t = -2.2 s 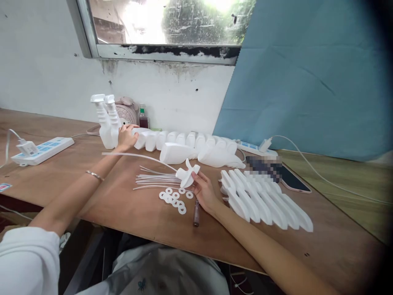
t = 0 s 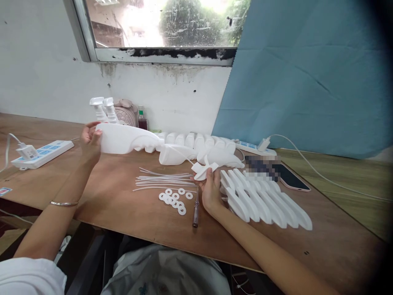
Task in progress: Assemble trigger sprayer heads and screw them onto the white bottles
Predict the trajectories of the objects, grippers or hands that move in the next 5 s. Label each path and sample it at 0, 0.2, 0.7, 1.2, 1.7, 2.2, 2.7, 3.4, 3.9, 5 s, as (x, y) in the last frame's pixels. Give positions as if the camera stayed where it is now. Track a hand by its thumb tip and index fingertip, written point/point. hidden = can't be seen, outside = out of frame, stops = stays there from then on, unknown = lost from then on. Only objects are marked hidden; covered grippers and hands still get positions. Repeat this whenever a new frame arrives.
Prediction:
white trigger sprayer head with tube: (204, 170) (199, 172) (203, 174) (200, 177) (200, 177) (198, 178) (199, 176) (199, 176) (196, 179) (106, 104)
white plastic bottle: (125, 138) (147, 149) (154, 160) (155, 164) (155, 163) (155, 164) (154, 162) (154, 162) (133, 173) (116, 143)
left hand: (102, 131)/(100, 123) (125, 134)/(125, 128) (135, 147)/(137, 141) (138, 150)/(142, 146) (137, 150)/(140, 145) (136, 150)/(139, 144) (132, 149)/(135, 142) (135, 146)/(139, 143) (182, 183)/(192, 172) (123, 143)/(109, 134)
right hand: (208, 169)/(207, 164) (205, 169)/(200, 166) (192, 179)/(199, 168) (191, 174)/(194, 172) (190, 175)/(198, 170) (190, 172)/(193, 172) (190, 175)/(192, 174) (188, 176)/(192, 172) (184, 182)/(187, 173) (186, 182)/(184, 178)

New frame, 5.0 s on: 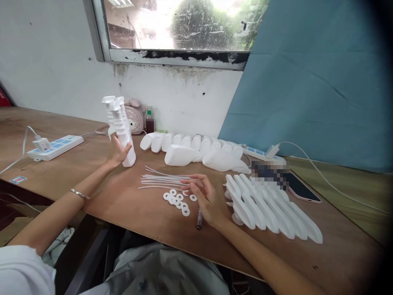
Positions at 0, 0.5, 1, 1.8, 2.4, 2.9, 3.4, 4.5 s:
white trigger sprayer head with tube: (119, 102) (132, 106) stops
white plastic bottle: (125, 141) (130, 137) (134, 132) stops
white trigger sprayer head: (232, 185) (232, 185) (232, 185) (232, 185) (232, 185) (228, 180) (199, 171) (194, 181)
white ring washer: hidden hidden hidden hidden hidden (177, 198) (185, 176) (190, 176)
pink-cased smartphone: (301, 187) (283, 180) (289, 182) (297, 185) stops
left hand: (131, 141)/(119, 132) (137, 139)/(126, 125) (138, 134)/(128, 124) (139, 135)/(128, 122) (158, 142)/(159, 134) (176, 206)/(179, 202) (185, 175)/(183, 175) (185, 186)/(186, 175)
right hand: (193, 184)/(190, 179) (287, 170)/(280, 171) unknown

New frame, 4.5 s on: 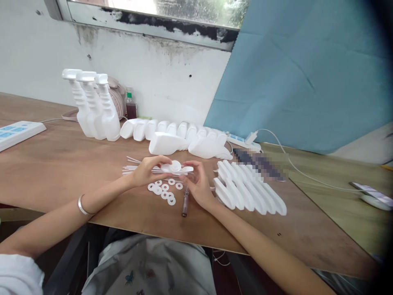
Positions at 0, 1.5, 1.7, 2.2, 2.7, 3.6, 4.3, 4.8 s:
white trigger sprayer head: (179, 170) (176, 180) (175, 179) (174, 180) (175, 178) stops
white ring washer: (175, 166) (175, 176) (175, 175) (174, 176) (173, 175) (173, 175) (175, 172) (176, 172)
left hand: (170, 176)/(171, 164) (171, 186)/(174, 182) (171, 186)/(174, 182) (171, 185)/(172, 180) (171, 181)/(174, 174) (172, 181)/(174, 174) (171, 178)/(177, 174) (170, 177)/(175, 175)
right hand: (181, 176)/(186, 164) (176, 187)/(178, 181) (175, 187)/(177, 182) (176, 185)/(174, 181) (180, 182)/(176, 171) (179, 182)/(176, 171) (179, 182)/(179, 172) (176, 183)/(178, 172)

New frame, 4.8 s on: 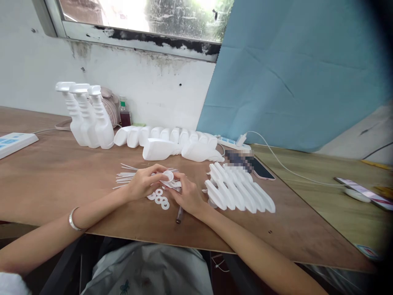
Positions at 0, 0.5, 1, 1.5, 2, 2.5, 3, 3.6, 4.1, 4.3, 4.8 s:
left hand: (162, 181)/(167, 180) (165, 185)/(164, 181) (165, 184)/(162, 177) (146, 155)/(145, 150) (146, 178)/(149, 175) (153, 188)/(155, 187) (156, 189)/(155, 186) (156, 185)/(154, 184) (154, 187)/(155, 186) (155, 185)/(155, 185) (146, 185)/(142, 181)
right hand: (168, 187)/(170, 176) (171, 186)/(170, 176) (171, 186)/(170, 176) (172, 185)/(174, 175) (174, 183)/(175, 173) (175, 184)/(173, 177) stops

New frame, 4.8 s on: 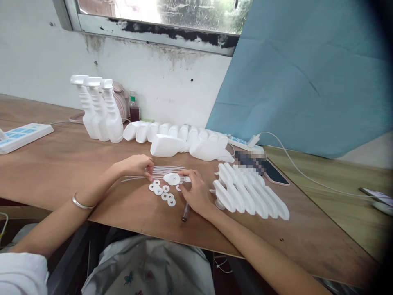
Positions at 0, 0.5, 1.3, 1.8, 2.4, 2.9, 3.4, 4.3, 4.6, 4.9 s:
white trigger sprayer head: (176, 179) (175, 179) (173, 182) (173, 182) (173, 183) (172, 183) (173, 182) (174, 183) (178, 175) (184, 174)
thin white dip tube: (158, 172) (167, 159) (160, 151) (146, 142) (147, 141) (147, 139) (150, 139) (165, 146) (150, 129) (166, 145)
left hand: (153, 180)/(149, 176) (156, 165)/(153, 166) (164, 172)/(164, 172) (171, 175)/(171, 175) (172, 176)/(171, 176) (171, 175)/(171, 176) (171, 175)/(173, 177) (174, 178)/(175, 177) (166, 162)/(168, 159) (130, 136)/(132, 120)
right hand: (183, 184)/(179, 176) (182, 184)/(179, 176) (176, 187)/(173, 179) (175, 187)/(173, 180) (175, 187)/(172, 179) (175, 188)/(172, 179) (175, 187)/(173, 179) (175, 187)/(175, 176) (180, 179)/(180, 172) (185, 174)/(188, 173)

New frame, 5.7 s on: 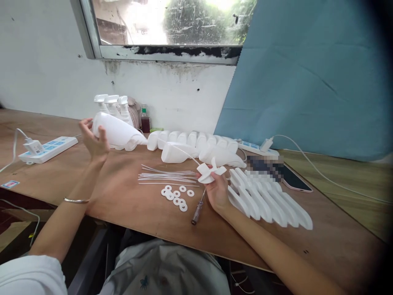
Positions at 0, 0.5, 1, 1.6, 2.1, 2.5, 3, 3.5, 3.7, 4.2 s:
thin white dip tube: (179, 147) (179, 147) (183, 157) hidden hidden hidden hidden hidden hidden hidden
white plastic bottle: (117, 131) (120, 137) (141, 142) (165, 154) stops
left hand: (103, 128)/(95, 121) (97, 138)/(99, 136) (117, 134)/(118, 134) (142, 143)/(143, 143) (141, 144)/(143, 142) (142, 144)/(143, 143) (141, 144)/(143, 143) (148, 145)/(144, 139) stops
right hand: (211, 172)/(212, 168) (215, 172)/(215, 169) (208, 172)/(208, 169) (197, 180)/(204, 171) (197, 178)/(204, 171) (200, 177)/(205, 171) (198, 178)/(205, 171) (199, 176)/(200, 173) (200, 175)/(199, 174) (197, 178)/(199, 172)

